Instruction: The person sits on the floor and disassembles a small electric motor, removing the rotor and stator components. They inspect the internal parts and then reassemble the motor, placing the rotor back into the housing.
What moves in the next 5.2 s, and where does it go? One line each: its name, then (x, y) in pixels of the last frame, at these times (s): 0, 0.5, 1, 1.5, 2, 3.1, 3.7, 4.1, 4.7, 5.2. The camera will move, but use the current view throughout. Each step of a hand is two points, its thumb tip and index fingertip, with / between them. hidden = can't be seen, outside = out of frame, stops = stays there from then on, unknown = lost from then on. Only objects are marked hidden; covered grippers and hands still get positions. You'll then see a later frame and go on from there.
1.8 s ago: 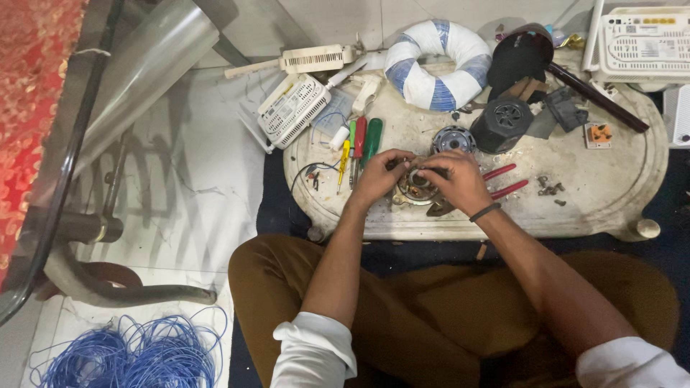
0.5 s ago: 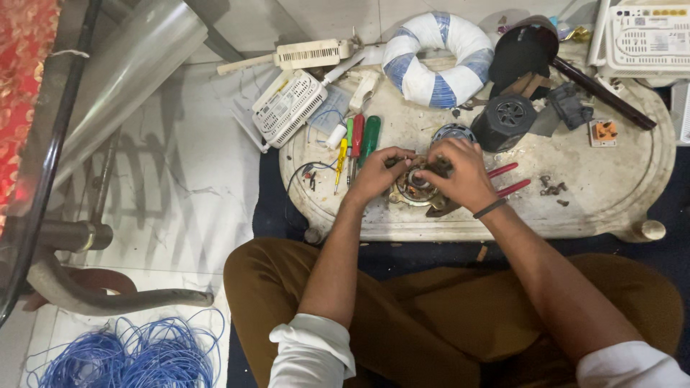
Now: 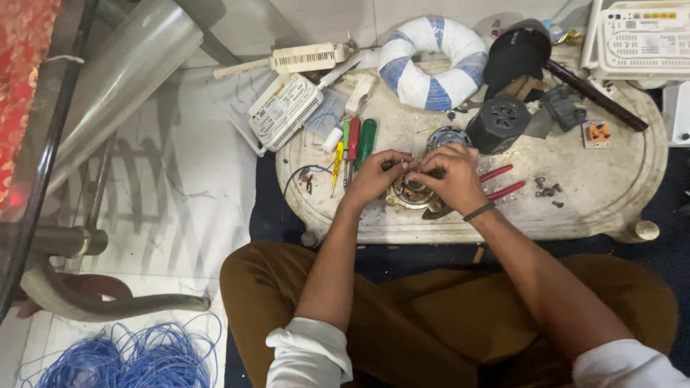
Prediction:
left hand: (407, 165)/(409, 159) (407, 165)/(412, 158) (407, 165)/(412, 156) (408, 164)/(411, 159) (406, 164)/(410, 157) (400, 182)/(406, 160) (399, 175)/(406, 157) (403, 162)/(410, 154) stops
right hand: (413, 181)/(425, 173) (415, 179)/(413, 170) (416, 179)/(408, 167) (412, 179)/(415, 168) (418, 180)/(409, 172) (420, 177)/(412, 169) (420, 178)/(416, 168) (420, 181)/(422, 171) (419, 179)/(418, 172) (417, 178)/(416, 171)

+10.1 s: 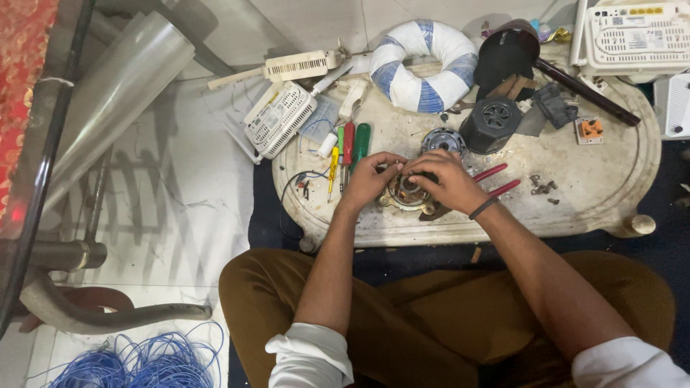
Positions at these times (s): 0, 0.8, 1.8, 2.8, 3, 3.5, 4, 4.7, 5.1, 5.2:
right hand: (411, 182)/(406, 175) (426, 162)/(427, 161) (428, 163)/(433, 158) (437, 152)/(434, 153) (438, 149)/(435, 154) (455, 133)/(442, 142) (427, 169)/(421, 162) (423, 168)/(425, 164) (433, 152)/(432, 146) (430, 155)/(428, 147)

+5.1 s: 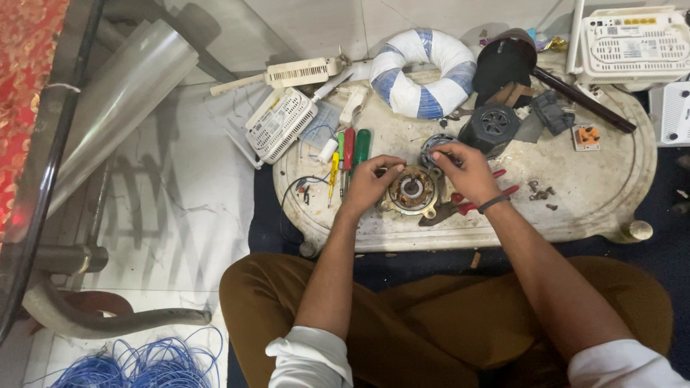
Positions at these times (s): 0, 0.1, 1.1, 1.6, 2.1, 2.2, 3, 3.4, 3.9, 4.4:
round metal motor stator with copper windings: (412, 191) (412, 190) (411, 188) (411, 189) (411, 190) (412, 190) (411, 188) (406, 180) stops
left hand: (402, 169)/(404, 163) (402, 169)/(405, 159) (395, 171)/(403, 161) (398, 173)/(404, 163) (399, 173)/(404, 161) (399, 172)/(403, 163) (398, 170)/(402, 163) (388, 163)/(393, 155) (389, 165)/(394, 148) (384, 154)/(388, 148)
right hand: (433, 157)/(432, 151) (430, 161)/(428, 153) (410, 214)/(409, 165) (411, 214)/(409, 165) (412, 214)/(405, 162) (412, 214)/(405, 162) (412, 214)/(405, 161) (419, 203)/(419, 152) (425, 173)/(417, 151) (424, 179)/(424, 174)

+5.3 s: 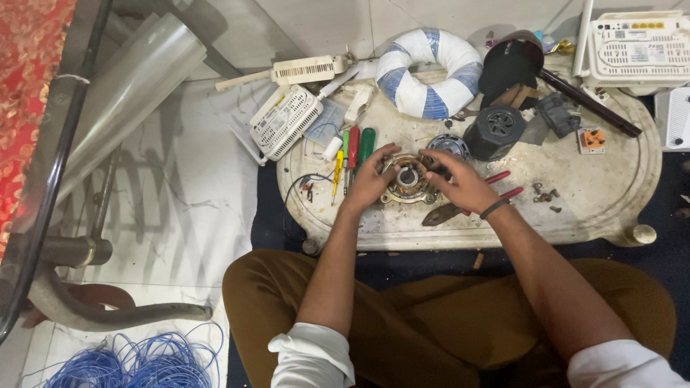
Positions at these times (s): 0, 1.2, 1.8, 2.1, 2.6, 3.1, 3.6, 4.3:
left hand: (401, 168)/(400, 147) (401, 179)/(397, 164) (399, 187)/(408, 150) (396, 187)/(410, 152) (397, 184)/(409, 152) (387, 167)/(391, 147) stops
right hand: (424, 178)/(419, 151) (421, 183)/(415, 162) (419, 184)/(414, 158) (418, 187)/(414, 161) (432, 168)/(431, 150) (419, 213)/(423, 146) stops

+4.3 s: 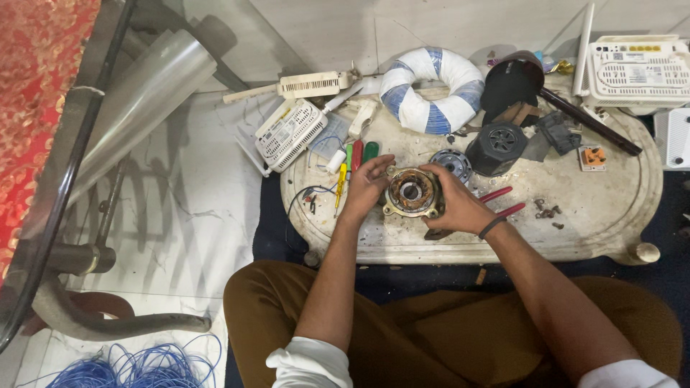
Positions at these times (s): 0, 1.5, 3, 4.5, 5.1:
round metal motor stator with copper windings: (412, 193) (410, 185) (435, 163) (434, 172) (417, 168)
left hand: (390, 182)/(391, 156) (385, 170)/(387, 147) (398, 170)/(406, 137) (415, 171)/(417, 148) (392, 160)/(399, 148)
right hand: (424, 223)/(423, 165) (419, 215)/(420, 163) (458, 179)/(443, 147) (463, 156)/(430, 169) (458, 159)/(427, 170)

